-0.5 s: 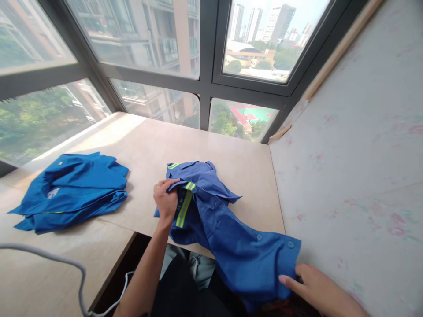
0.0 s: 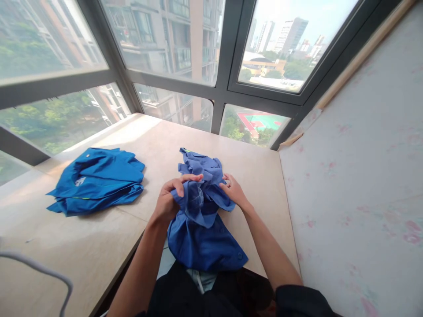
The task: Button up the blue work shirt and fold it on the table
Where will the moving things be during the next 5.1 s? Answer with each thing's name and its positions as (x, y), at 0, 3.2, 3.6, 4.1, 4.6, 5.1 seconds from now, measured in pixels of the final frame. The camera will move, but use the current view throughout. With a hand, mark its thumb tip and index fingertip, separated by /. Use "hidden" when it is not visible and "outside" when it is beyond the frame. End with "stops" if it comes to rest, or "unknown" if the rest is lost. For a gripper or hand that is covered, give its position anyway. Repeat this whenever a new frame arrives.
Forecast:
blue work shirt with yellow reflective stripes: (202, 207) (206, 185) (207, 185) (205, 210) (202, 209) (201, 194)
right hand: (220, 185)/(222, 174) (246, 211)/(248, 208) (238, 216)/(242, 201) (242, 215)/(239, 210) (249, 202)/(252, 196) (243, 185)/(242, 180)

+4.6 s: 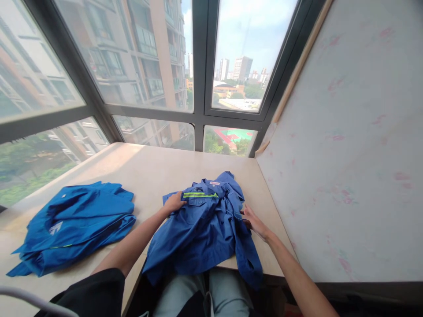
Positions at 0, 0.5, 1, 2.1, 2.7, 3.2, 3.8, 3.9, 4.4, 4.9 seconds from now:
blue work shirt with yellow reflective stripes: (202, 225) (198, 209) (200, 212) (208, 214) (197, 218) (195, 213) (197, 215) (198, 214) (199, 217) (199, 218)
left hand: (186, 202)/(183, 194) (170, 167)/(168, 163) (190, 214)/(184, 198) (193, 226)/(186, 213) (184, 226)/(181, 213) (207, 216)/(201, 202) (199, 223)/(196, 211) (198, 222)/(195, 210) (199, 222)/(197, 214) (203, 177)/(203, 170)
right hand: (242, 206)/(243, 201) (234, 192)/(232, 188) (243, 208)/(240, 200) (253, 184)/(254, 187) (218, 209)/(216, 201) (213, 236)/(205, 227) (231, 179)/(237, 183) (238, 172)/(244, 176) (250, 181)/(250, 177) (229, 184)/(225, 182)

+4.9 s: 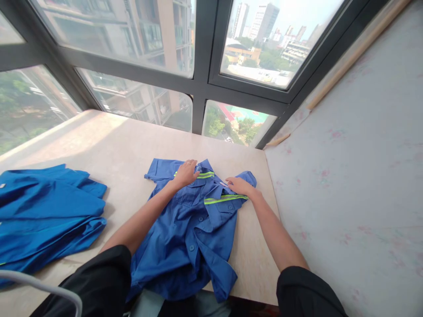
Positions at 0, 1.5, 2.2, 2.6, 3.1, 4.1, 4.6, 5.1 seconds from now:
blue work shirt with yellow reflective stripes: (188, 225) (191, 222) (192, 220) (191, 219) (193, 218) (196, 216) (196, 231) (191, 262)
left hand: (198, 173)/(198, 164) (196, 218)/(195, 198) (195, 215)/(190, 199) (182, 219)/(180, 201) (191, 211)/(190, 200) (177, 239)/(180, 240) (143, 234)/(144, 231) (83, 201)/(113, 208)
right hand: (230, 185)/(225, 181) (231, 210)/(229, 200) (240, 200)/(231, 196) (248, 212)/(239, 199) (215, 228)/(215, 210) (233, 229)/(232, 217) (233, 257)/(234, 244) (304, 234)/(295, 212)

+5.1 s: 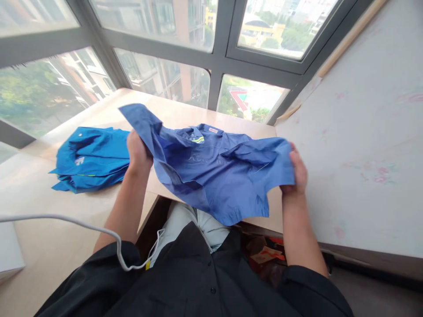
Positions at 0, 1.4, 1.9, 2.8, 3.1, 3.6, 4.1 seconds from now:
blue work shirt with yellow reflective stripes: (211, 169) (211, 181) (212, 174) (217, 175) (216, 175) (215, 170) (214, 169)
left hand: (149, 122)/(162, 135) (211, 159)/(206, 149) (215, 153)/(211, 143) (211, 150)/(207, 142) (211, 152)/(208, 144) (203, 160)/(204, 154) (201, 194)/(203, 180)
right hand: (291, 154)/(287, 146) (222, 147)/(228, 144) (237, 120)/(237, 124) (239, 163)/(240, 156) (241, 166)/(241, 157) (235, 166)/(235, 156) (214, 210)/(212, 192)

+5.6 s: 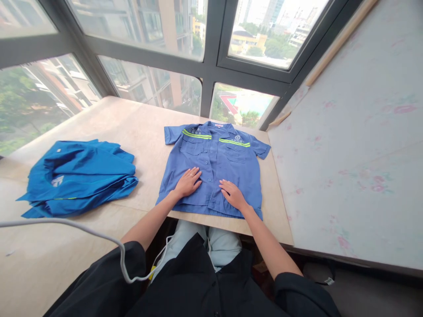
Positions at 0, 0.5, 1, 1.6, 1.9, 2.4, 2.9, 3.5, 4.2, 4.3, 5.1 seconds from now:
left hand: (201, 182)/(201, 173) (213, 213)/(214, 198) (207, 208)/(209, 204) (193, 202)/(195, 204) (206, 215)/(207, 199) (205, 206)/(207, 203) (214, 199)/(217, 199) (212, 219)/(211, 220) (216, 220)/(218, 222) (215, 220)/(218, 222) (212, 221)/(211, 218)
right hand: (223, 191)/(218, 187) (214, 216)/(213, 202) (217, 211)/(214, 208) (221, 208)/(217, 206) (215, 212)/(214, 205) (245, 199)/(243, 201) (252, 204)/(249, 200) (246, 201)/(245, 203) (230, 205)/(230, 201) (230, 206)/(231, 200) (229, 208)/(228, 208)

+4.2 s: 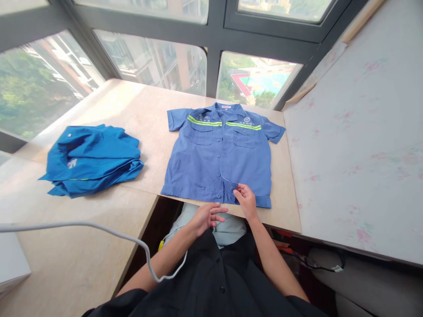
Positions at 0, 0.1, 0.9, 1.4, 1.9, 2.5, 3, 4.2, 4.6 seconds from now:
left hand: (219, 203)/(221, 205) (218, 203)/(221, 205) (215, 204)/(214, 201) (213, 200)/(211, 194) (219, 191)/(217, 193) (224, 196)/(223, 197) (223, 194)/(224, 195) (219, 195)/(220, 198) (219, 195)/(220, 197)
right hand: (234, 189)/(235, 186) (234, 190)/(235, 184) (233, 192)/(232, 192) (231, 192)/(231, 192) (232, 192)/(231, 193) (232, 191)/(231, 192) (227, 188)/(225, 189) (227, 201)/(220, 192) (227, 198)/(219, 192)

